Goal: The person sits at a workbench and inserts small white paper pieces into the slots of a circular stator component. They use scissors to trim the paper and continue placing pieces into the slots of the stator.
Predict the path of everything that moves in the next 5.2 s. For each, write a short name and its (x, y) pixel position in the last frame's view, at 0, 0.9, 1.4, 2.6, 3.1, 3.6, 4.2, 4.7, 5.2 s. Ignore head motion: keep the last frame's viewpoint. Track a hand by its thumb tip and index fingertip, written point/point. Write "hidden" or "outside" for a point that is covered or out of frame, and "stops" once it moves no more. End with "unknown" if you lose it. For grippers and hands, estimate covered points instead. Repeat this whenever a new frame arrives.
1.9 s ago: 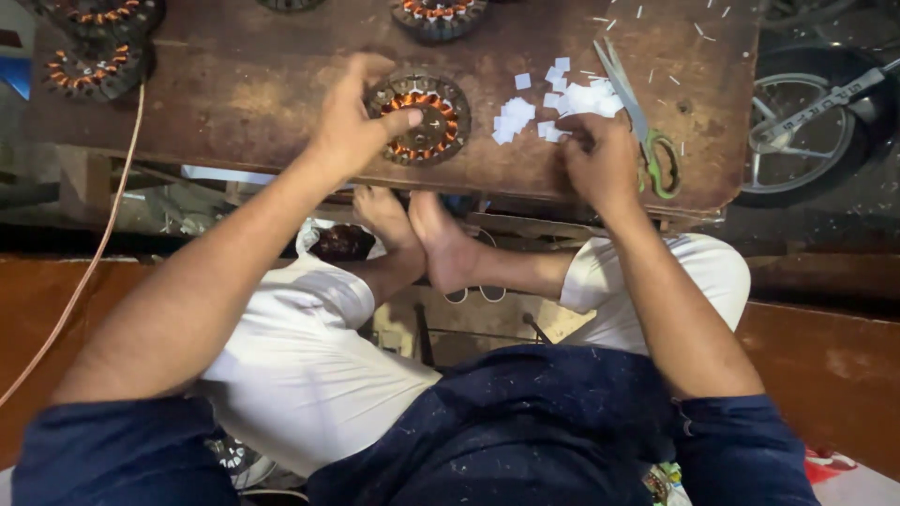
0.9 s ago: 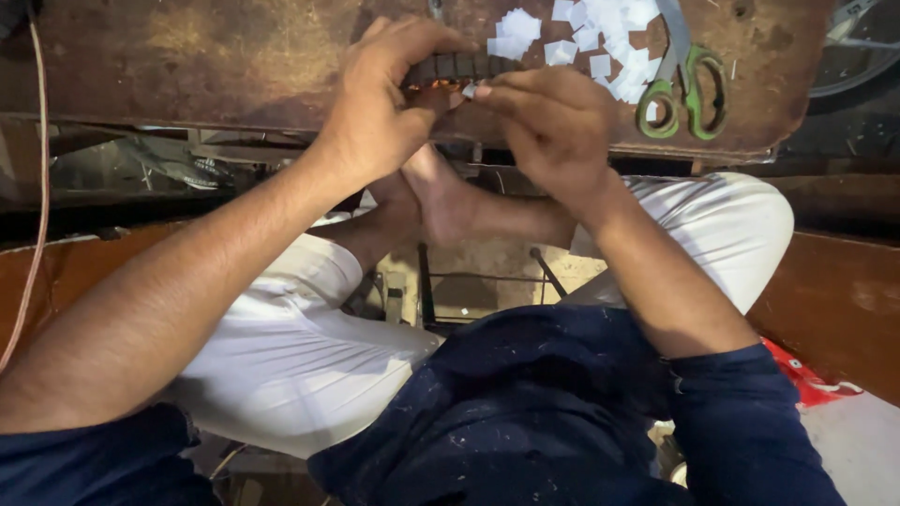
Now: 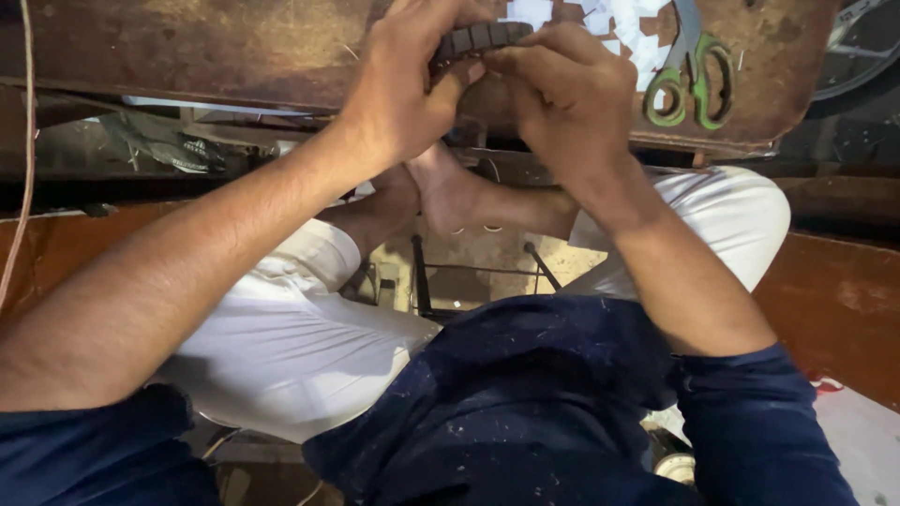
copper-wound stator with shaft: (478, 42) (484, 126) (491, 103) (468, 42) (469, 47) (463, 45) (470, 42) (473, 46) (469, 93)
left hand: (465, 72)/(478, 29) (467, 161)/(467, 103) (470, 127)/(485, 74) (462, 69)/(471, 0) (466, 73)/(476, 8) (459, 74)/(473, 32) (463, 59)/(461, 18) (461, 70)/(467, 35) (480, 120)/(488, 65)
right hand: (510, 66)/(495, 51) (504, 136)/(507, 99) (504, 111)/(516, 58) (604, 40)/outside (556, 126)/(551, 100) (506, 88)/(495, 66) (516, 75)/(499, 57) (511, 71)/(491, 51) (516, 102)/(533, 62)

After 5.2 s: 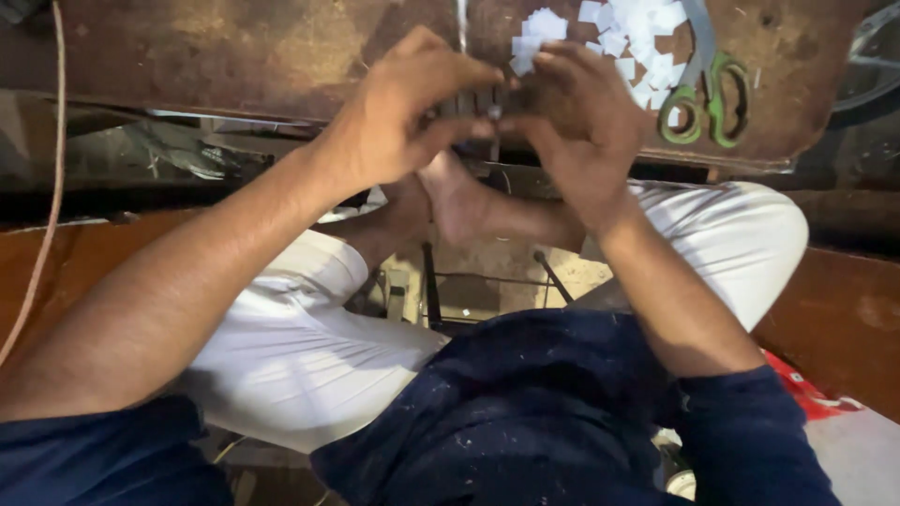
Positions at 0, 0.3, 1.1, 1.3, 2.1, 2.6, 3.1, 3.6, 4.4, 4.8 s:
copper-wound stator with shaft: (471, 107) (490, 123) (488, 64) (481, 50) (513, 26) (519, 33) (485, 71) (493, 61) stops
small white paper piece: hidden hidden hidden hidden (534, 71) (530, 68) (506, 105) (499, 100) (512, 76) (507, 72)
left hand: (482, 133)/(490, 79) (478, 156)/(478, 100) (479, 85)/(481, 30) (477, 60)/outside (524, 78)/(521, 68) (514, 80)/(516, 60) (481, 94)/(489, 35) (472, 86)/(501, 33) (487, 92)/(504, 35) (476, 75)/(487, 41)
right hand: (519, 115)/(536, 76) (519, 141)/(516, 100) (538, 103)/(560, 43) (553, 148)/(574, 92) (543, 84)/(537, 68) (533, 96)/(536, 60) (526, 118)/(520, 107) (528, 111)/(517, 97) (535, 99)/(531, 77) (537, 94)/(526, 80)

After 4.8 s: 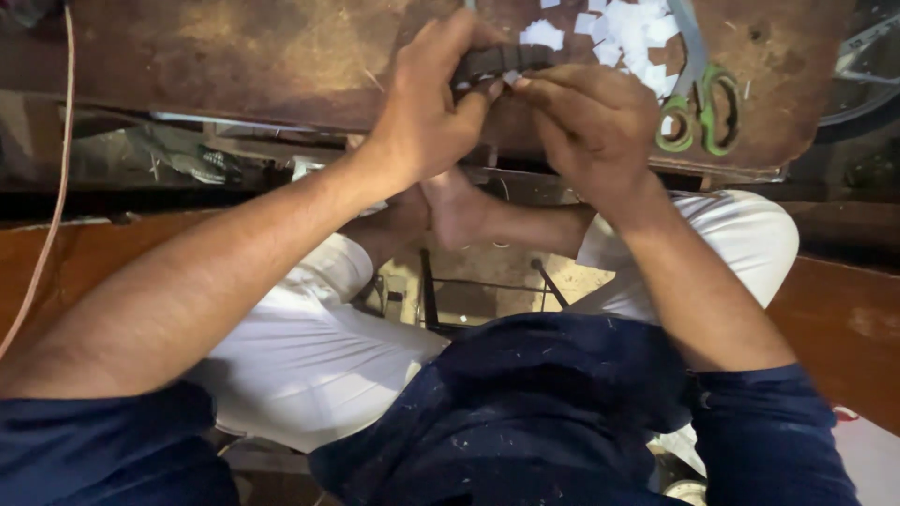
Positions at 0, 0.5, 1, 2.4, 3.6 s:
copper-wound stator with shaft: (499, 65) (506, 70) (516, 87) (494, 101) (522, 77)
left hand: (481, 80)/(492, 48) (486, 93)/(506, 56) (506, 104)/(524, 50) (511, 127)/(528, 75) (500, 100)/(516, 51)
right hand: (539, 98)/(528, 84) (544, 96)/(533, 80) (538, 107)/(555, 95) (547, 111)/(573, 68) (524, 91)/(528, 47)

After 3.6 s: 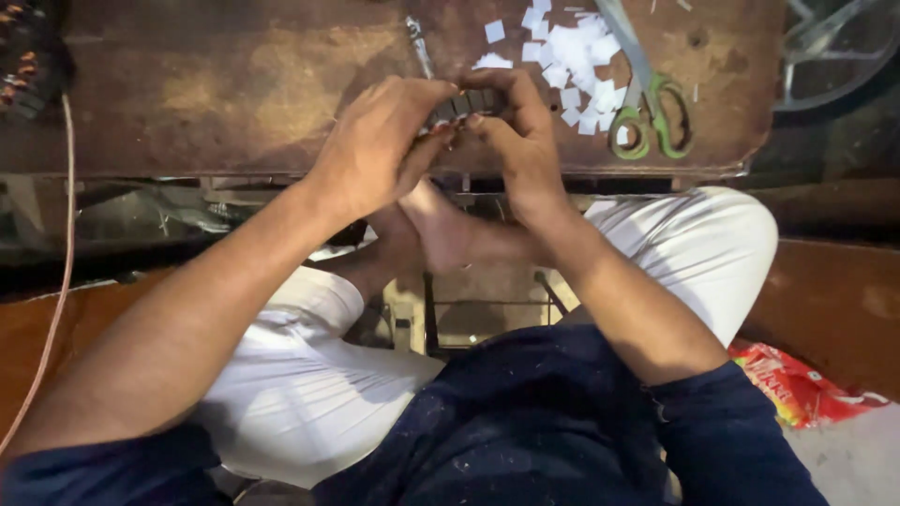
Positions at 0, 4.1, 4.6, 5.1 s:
copper-wound stator with shaft: (464, 108) (429, 110) (434, 91) (438, 73)
left hand: (445, 132)/(448, 88) (393, 52)/(411, 60) unknown
right hand: (471, 120)/(470, 78) (432, 178)/(434, 153) (413, 162)/(416, 148) (454, 159)/(452, 141)

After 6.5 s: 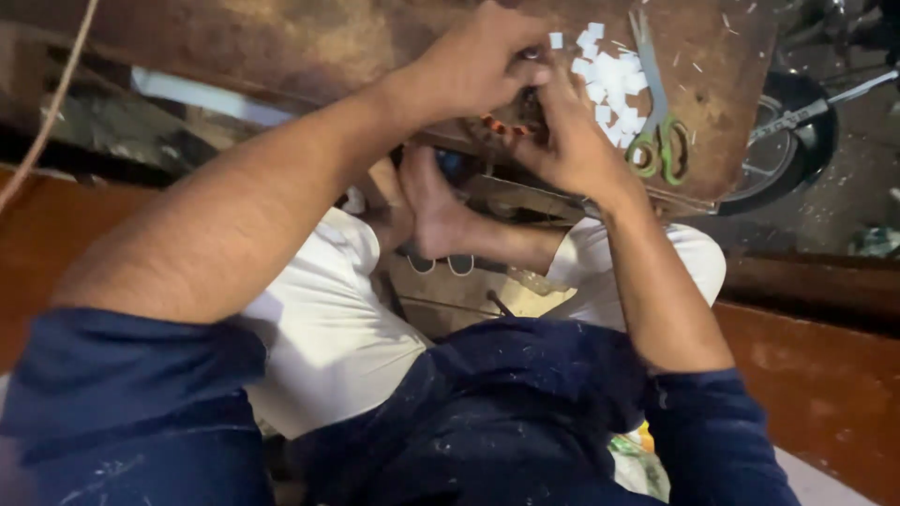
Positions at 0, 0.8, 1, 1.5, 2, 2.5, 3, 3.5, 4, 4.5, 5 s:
copper-wound stator with shaft: (509, 118) (505, 116) (518, 108) (524, 93) (531, 96) (546, 94) (547, 110) (546, 113) (548, 100) (662, 46) outside
left hand: (540, 78)/(540, 49) (569, 69)/(562, 40) (583, 50)/(578, 25) (583, 49)/(571, 26) (601, 35)/(590, 5) (595, 48)/(587, 13) (579, 73)/(564, 47) (583, 66)/(579, 26) (575, 62)/(567, 42) outside outside
right hand: (510, 130)/(542, 55) (490, 110)/(528, 70) (492, 117)/(525, 70) (497, 109)/(540, 69) (498, 96)/(541, 48) (515, 100)/(548, 55) (515, 119)/(537, 81) (514, 114)/(548, 62) (673, 101)/(704, 70) (746, 156)/(747, 149) (728, 154)/(711, 162)

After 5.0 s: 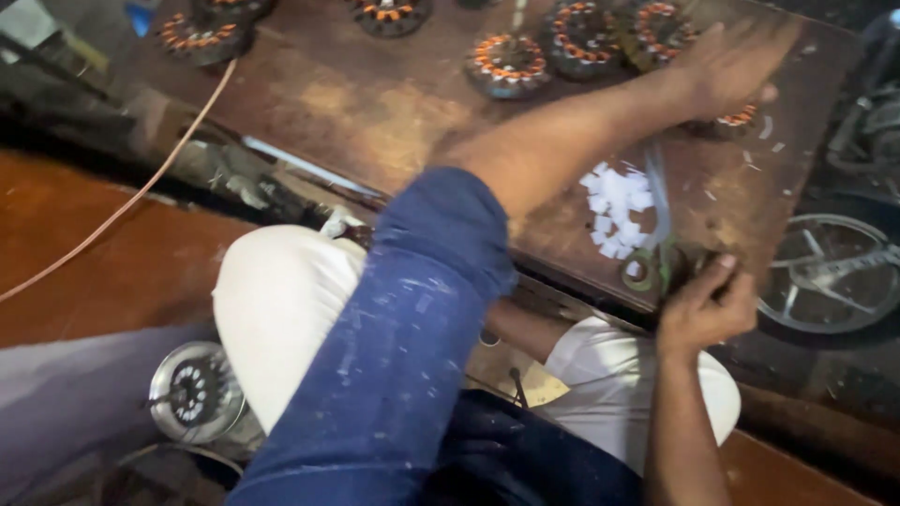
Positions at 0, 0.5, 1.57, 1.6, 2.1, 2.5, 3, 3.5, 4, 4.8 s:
copper-wound stator with shaft: (390, 13) (392, 7) (501, 179) (500, 174) (500, 139) (500, 141) (505, 140) (495, 141) stops
small white paper piece: hidden hidden hidden hidden hidden hidden hidden (576, 188) (592, 192) (595, 192)
left hand: (798, 88)/(842, 28) outside (510, 103)/(503, 140) (509, 100)/(503, 137) (502, 124)/(494, 104) (503, 131)/(493, 96) (517, 125)/(513, 72) (566, 199)/(570, 171) (576, 188)/(586, 181) (576, 197)/(590, 187)
right hand: (727, 257)/(717, 264) (715, 293)/(711, 284) (534, 228)/(567, 187) (534, 228)/(566, 187) (554, 214)/(577, 180) (565, 206)/(569, 195) (566, 209)/(571, 189) (581, 202)/(579, 184) (607, 202)/(607, 187) (592, 205)/(606, 183)

